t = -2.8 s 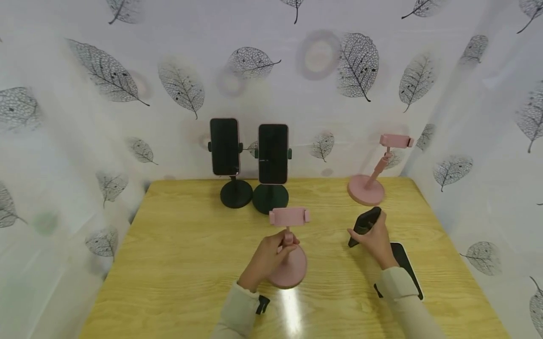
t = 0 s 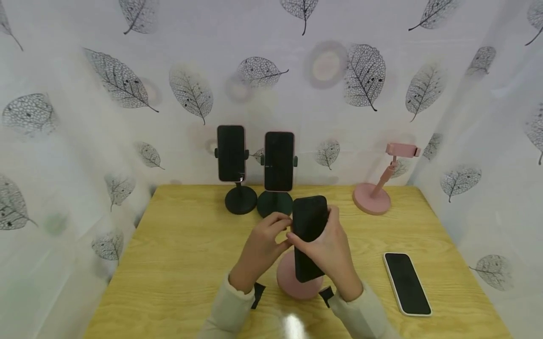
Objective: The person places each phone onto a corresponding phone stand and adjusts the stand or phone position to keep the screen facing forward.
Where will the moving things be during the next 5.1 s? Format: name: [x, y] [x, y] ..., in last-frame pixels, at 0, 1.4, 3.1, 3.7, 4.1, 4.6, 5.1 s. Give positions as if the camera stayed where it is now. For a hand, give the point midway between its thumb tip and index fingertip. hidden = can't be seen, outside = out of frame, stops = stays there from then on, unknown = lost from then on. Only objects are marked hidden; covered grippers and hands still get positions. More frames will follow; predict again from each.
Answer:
black phone: [310, 235] [311, 240] [328, 217] [333, 163] stops
pink phone stand: [299, 264] [299, 267] [323, 259] [328, 199] [328, 195] stops
pink phone stand: [384, 179] [384, 179] [384, 179] [384, 179] [384, 179] [387, 181] [372, 218]
left hand: [295, 233] [291, 243] [319, 249] [331, 194] [321, 204] [311, 266] [308, 258]
right hand: [304, 221] [310, 218] [437, 278] [423, 254] [407, 186] [389, 175] [373, 210]

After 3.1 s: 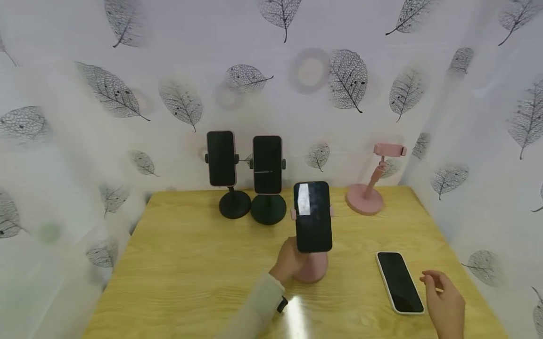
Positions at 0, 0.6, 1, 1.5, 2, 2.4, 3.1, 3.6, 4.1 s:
black phone: [313, 217] [320, 164] stops
pink phone stand: [311, 258] [317, 200] [316, 196] stops
pink phone stand: [375, 178] [375, 178] [375, 178] [376, 180] [362, 218] [319, 252] [294, 262] stops
left hand: [308, 249] [322, 195] [311, 206] [301, 266] [298, 258] [310, 247] [304, 258] stops
right hand: [425, 274] [410, 251] [394, 185] [378, 174] [362, 209] [316, 246] [305, 236] [278, 231] [277, 236]

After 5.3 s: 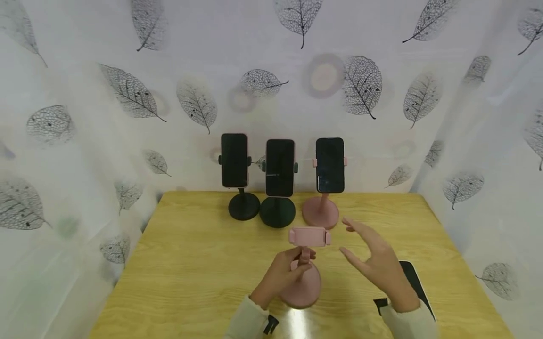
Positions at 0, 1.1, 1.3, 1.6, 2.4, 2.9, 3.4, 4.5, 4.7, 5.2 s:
white-cased phone: [415, 287] [406, 291] [403, 285] [407, 262] [403, 259] [388, 251] [366, 233] [319, 232] stops
pink phone stand: [304, 265] [302, 254] [302, 254] [302, 255] [302, 254] [302, 254] [304, 253] [307, 256] stops
left hand: [313, 261] [310, 249] [309, 250] [310, 250] [311, 250] [310, 250] [313, 248] stops
right hand: [341, 233] [395, 278] [399, 272] [409, 256] [399, 254] [387, 242] [363, 220] [317, 219] stops

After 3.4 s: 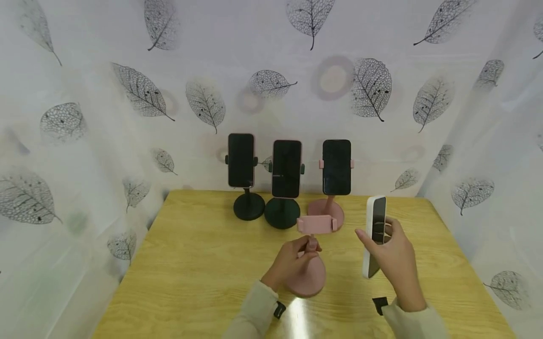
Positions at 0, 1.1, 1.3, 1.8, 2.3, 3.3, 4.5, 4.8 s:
white-cased phone: [374, 236] [327, 234] [327, 233] [325, 232] [326, 233] [325, 235] [322, 237] [323, 239]
pink phone stand: [310, 254] [312, 257] [312, 257] [311, 259] [312, 260] [309, 263] stops
left hand: [319, 250] [320, 248] [319, 247] [319, 249] [321, 250] [310, 231] stops
right hand: [370, 223] [324, 221] [323, 219] [322, 221] stops

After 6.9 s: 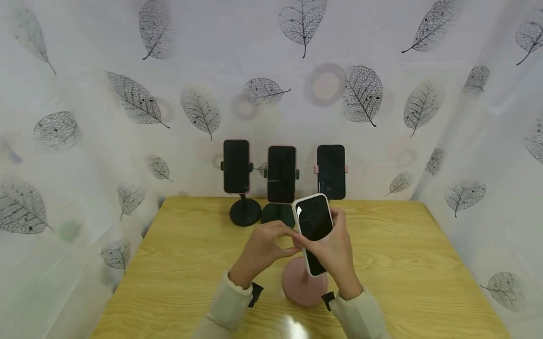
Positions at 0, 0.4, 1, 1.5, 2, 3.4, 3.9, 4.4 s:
white-cased phone: [316, 234] [314, 234] [314, 235] [311, 236] [311, 236] [310, 239] [319, 237] [375, 225]
pink phone stand: [305, 268] [304, 268] [303, 269] [301, 280] [301, 281] [303, 282] [310, 282] [353, 264]
left hand: [299, 245] [299, 246] [301, 241] [294, 235] [294, 235] [294, 257] [310, 268] [303, 261]
right hand: [310, 223] [309, 224] [310, 222] [316, 221] [317, 221] [333, 232] unknown

